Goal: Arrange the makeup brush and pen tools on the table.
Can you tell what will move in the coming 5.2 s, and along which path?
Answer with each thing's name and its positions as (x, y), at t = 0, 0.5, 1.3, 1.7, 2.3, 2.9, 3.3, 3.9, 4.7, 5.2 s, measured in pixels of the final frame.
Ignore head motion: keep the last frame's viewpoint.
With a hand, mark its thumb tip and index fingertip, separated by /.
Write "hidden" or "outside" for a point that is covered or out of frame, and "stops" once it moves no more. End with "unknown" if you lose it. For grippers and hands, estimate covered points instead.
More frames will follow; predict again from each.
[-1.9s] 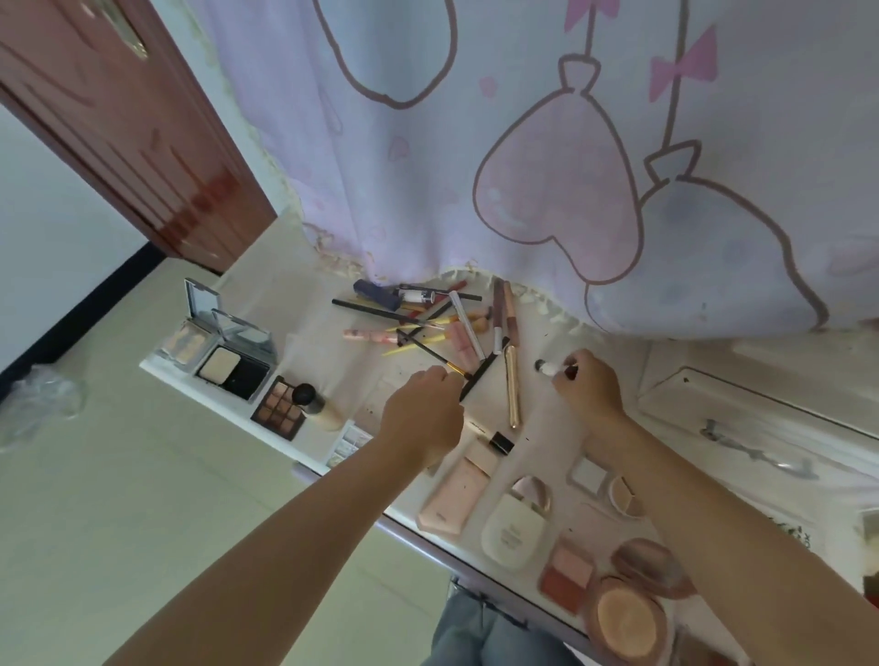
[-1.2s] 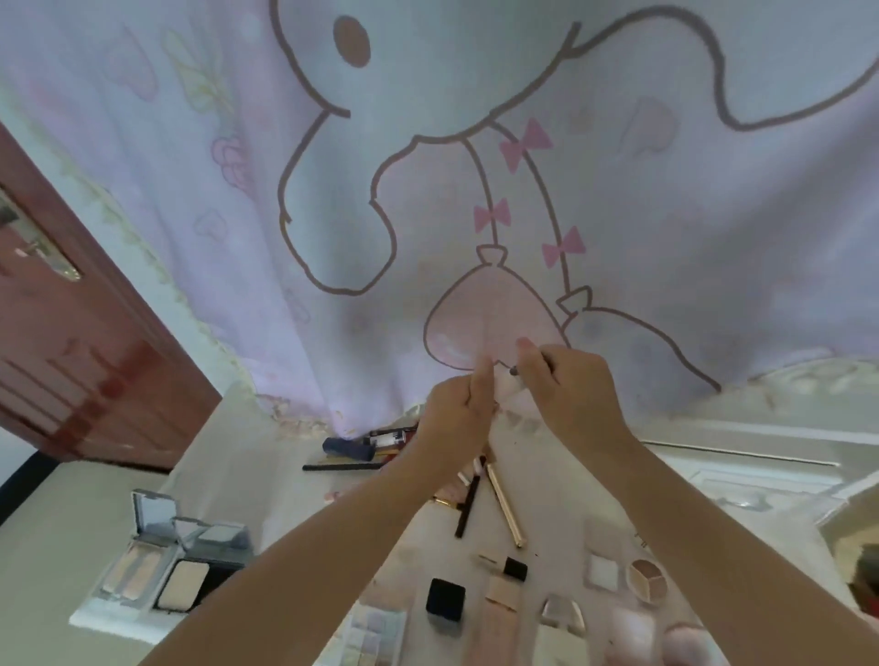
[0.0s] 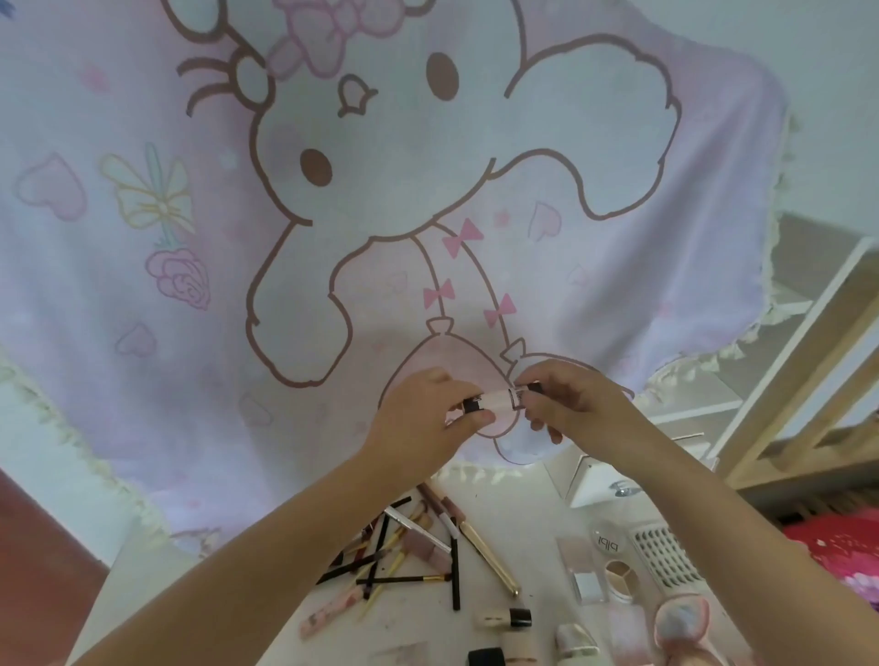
small white bottle with black ends: (497, 400) (495, 389) (489, 382) (480, 389) (518, 484) (511, 487) (500, 500) (496, 529) (527, 490) (527, 490)
left hand: (489, 400)/(485, 386) (479, 388)/(478, 373) (480, 379)/(475, 364) (470, 390)/(463, 379) (443, 496)/(437, 500) (415, 542)/(421, 515) (423, 544)/(426, 522) (426, 551)/(436, 530) (438, 565)/(446, 545) (478, 601)/(479, 594)
right hand: (516, 392)/(515, 397) (520, 400)/(512, 364) (517, 384)/(509, 350) (504, 399)/(491, 357) (517, 483)/(518, 473) (518, 490)/(516, 492) (530, 565)/(514, 521) (511, 524)/(499, 517) (523, 532)/(536, 509) (530, 594)/(518, 594)

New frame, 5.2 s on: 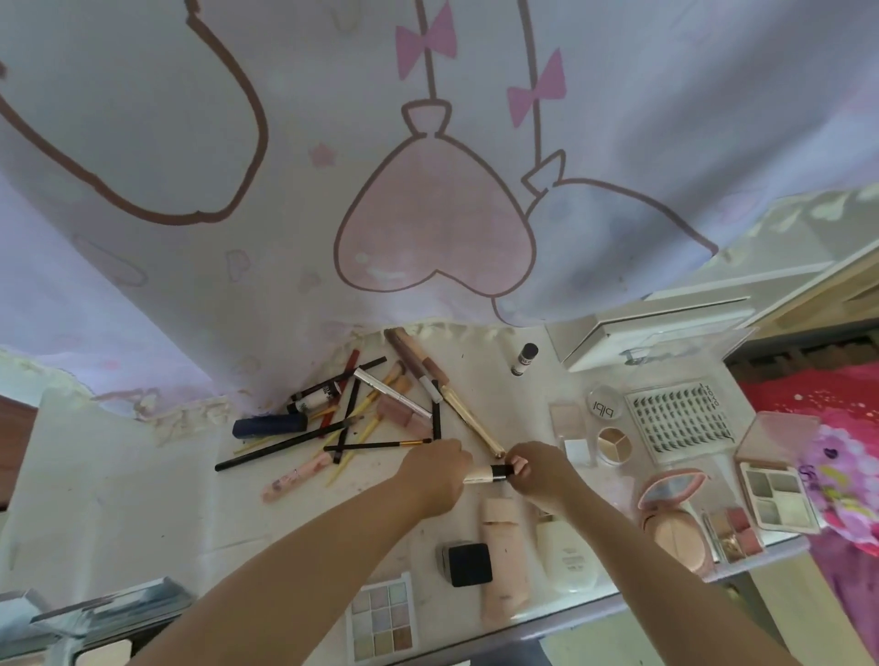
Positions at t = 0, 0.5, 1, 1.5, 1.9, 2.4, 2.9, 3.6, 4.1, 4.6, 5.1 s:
beige concealer tube with black cap: (488, 474) (489, 390) (486, 253) (581, 170) (625, 190) (585, 199) (574, 171) (545, 264) (555, 368) (551, 386) (539, 385)
left hand: (462, 470)/(462, 460) (466, 385)/(462, 370) (435, 184)/(430, 273) (534, 159)/(520, 134) (547, 191)/(529, 183) (532, 189)/(529, 155) (512, 178)/(506, 140) (494, 262)/(489, 243) (485, 385)/(489, 348) (400, 416)/(413, 416) (402, 408)/(411, 411)
right hand: (518, 464)/(504, 459) (507, 358)/(512, 401) (529, 193)/(541, 271) (629, 122)/(597, 174) (655, 204)/(697, 111) (618, 155)/(584, 195) (610, 212)/(639, 110) (570, 280)/(563, 237) (556, 369)/(558, 372) (550, 391)/(548, 373) (534, 393)/(549, 359)

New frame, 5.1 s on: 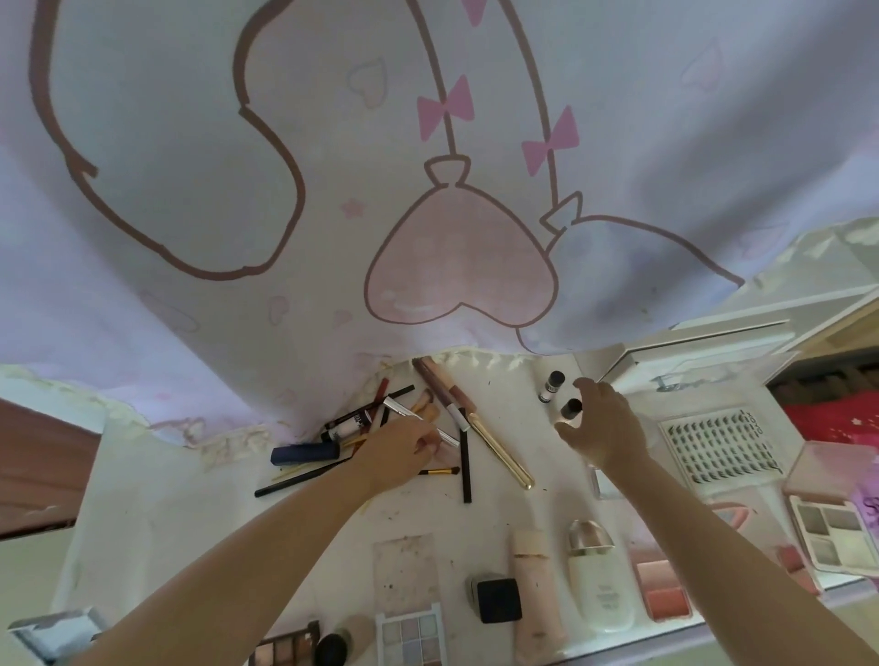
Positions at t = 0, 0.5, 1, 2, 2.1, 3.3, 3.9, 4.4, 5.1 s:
gold mascara tube: (499, 449) (495, 437) (512, 406) (461, 413) (452, 414) (208, 577) (220, 477) (211, 472) (198, 489)
navy blue lipstick: (305, 453) (305, 453) (305, 453) (305, 453) (305, 453) (305, 453) (305, 453) (304, 455) (445, 431)
left hand: (430, 438)/(439, 441) (432, 451)/(439, 441) (510, 419)/(481, 413) (448, 425)/(425, 445) (443, 425)/(421, 438) (189, 609)/outside (209, 483)/(202, 500) (214, 488)/(182, 480) (349, 459)/(344, 451)
right hand: (562, 423)/(575, 388) (510, 451)/(520, 450) (527, 349)/(523, 375) (471, 403)/(445, 390) (448, 376)/(474, 423) (210, 588)/(119, 575) (342, 464)/(345, 463) (316, 450)/(312, 427) (446, 440)/(437, 423)

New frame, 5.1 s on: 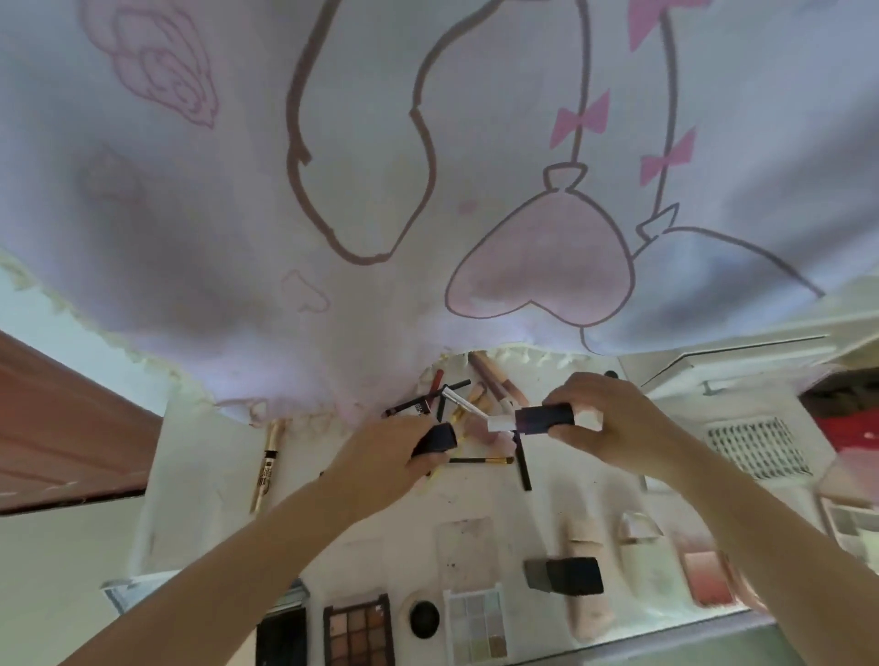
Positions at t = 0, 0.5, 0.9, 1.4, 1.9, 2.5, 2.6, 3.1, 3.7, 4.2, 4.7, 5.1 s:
navy blue lipstick: (538, 419) (602, 456) (601, 452) (593, 409) (590, 401) (585, 392) stops
brown makeup pen with silver cap: (490, 382) (490, 382) (490, 382) (490, 382) (490, 382) (490, 382) (490, 382) (505, 381) (554, 379) (455, 314) (342, 403) (298, 414)
left hand: (447, 440)/(438, 433) (581, 461)/(583, 463) (595, 453)/(589, 455) (591, 397)/(574, 394) (588, 389)/(577, 384) (498, 421)/(503, 405) (480, 435)/(479, 423) (454, 463)/(444, 443) (549, 386)/(525, 414) (425, 330)/(384, 392) (293, 426)/(259, 462) (235, 447)/(204, 477)
right hand: (545, 426)/(535, 410) (618, 463)/(603, 443) (630, 464)/(608, 437) (590, 486)/(596, 435) (593, 487)/(596, 436) (574, 456)/(576, 449) (554, 445)/(550, 437) (532, 399)/(533, 407) (589, 327)/(591, 353) (515, 288)/(493, 287) (311, 365)/(330, 426) (293, 387)/(297, 445)

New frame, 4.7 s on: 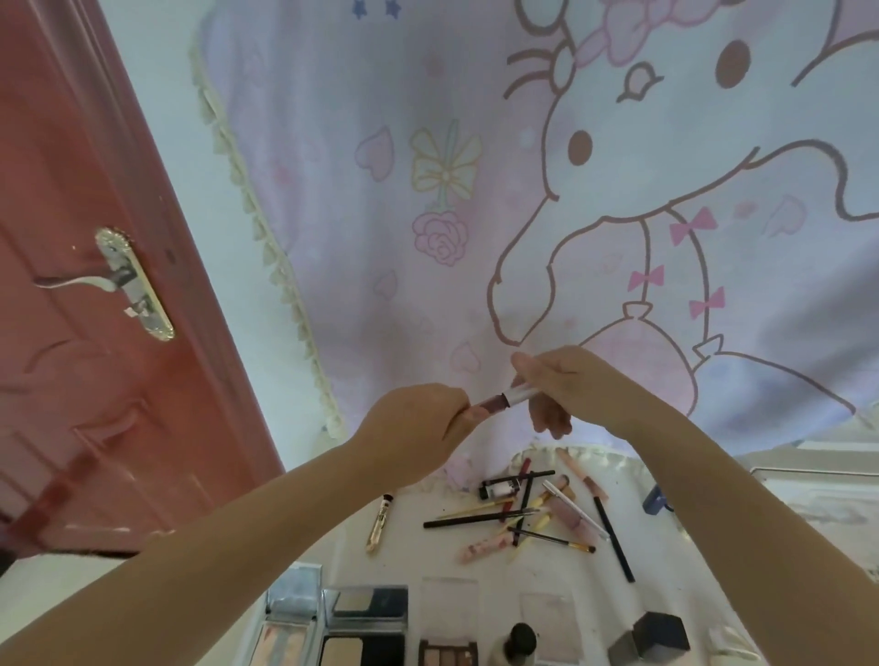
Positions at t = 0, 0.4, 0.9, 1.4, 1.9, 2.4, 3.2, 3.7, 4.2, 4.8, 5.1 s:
brown makeup pen with silver cap: (497, 402) (459, 410) (446, 422) (408, 448) (409, 491) (398, 481) (425, 494) stops
peach makeup pen with mauve cap: (582, 475) (582, 475) (582, 475) (582, 475) (582, 475) (582, 475) (573, 458) (704, 377) (836, 314) (790, 267) (778, 263)
left hand: (482, 398)/(454, 422) (446, 410)/(420, 430) (439, 424)/(422, 445) (413, 457)/(400, 461) (405, 501)/(391, 511) (385, 515)/(389, 473) (521, 465)/(514, 454) (687, 386)/(662, 370) (771, 321)/(741, 346) (717, 277)/(699, 304) (700, 272)/(672, 287)
right hand: (500, 364)/(504, 396) (477, 386)/(480, 411) (468, 419)/(455, 383) (478, 463)/(466, 454) (495, 563)/(487, 521) (531, 517)/(528, 509) (582, 451)/(589, 462) (702, 341)/(742, 390) (809, 267)/(806, 328) (740, 276)/(770, 276) (748, 256)/(745, 290)

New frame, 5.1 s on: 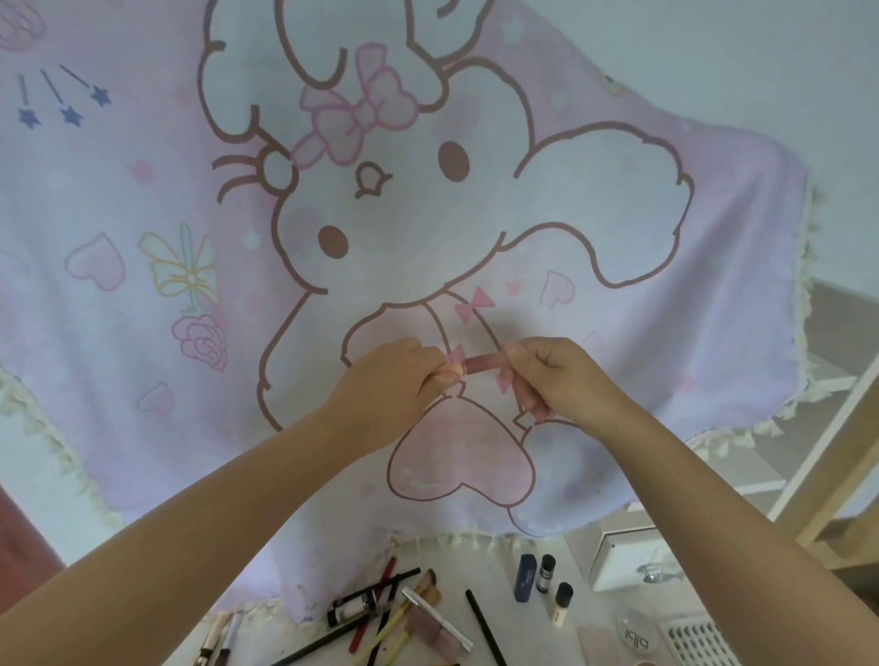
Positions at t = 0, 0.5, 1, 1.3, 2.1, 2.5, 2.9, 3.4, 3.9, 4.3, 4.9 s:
peach makeup pen with mauve cap: (467, 367) (442, 374) (405, 411) (336, 500) (237, 640) (235, 626) (234, 594) (234, 594) (234, 594) (234, 594) hidden
chunky mauve lip gloss tube: (434, 634) (434, 634) (434, 634) (434, 634) (425, 628) (429, 624) (401, 574) (407, 525) (412, 579) (427, 563) (436, 573)
left hand: (453, 362)/(435, 379) (433, 377)/(409, 399) (410, 410)/(385, 440) (330, 500)/(327, 523) outside outside/(239, 646) (395, 561)/(404, 566) (390, 507)/(392, 538) (407, 572)/(408, 601) (419, 555)/(426, 581) (426, 573)/(431, 591)
right hand: (498, 341)/(495, 378) (482, 379)/(470, 367) (456, 408)/(441, 389) (425, 483)/(423, 452) (418, 638)/(419, 590) (424, 639)/(433, 630) (413, 550)/(411, 565) (412, 496)/(413, 510) (430, 567)/(406, 543) (442, 559)/(428, 527) (455, 566)/(441, 552)

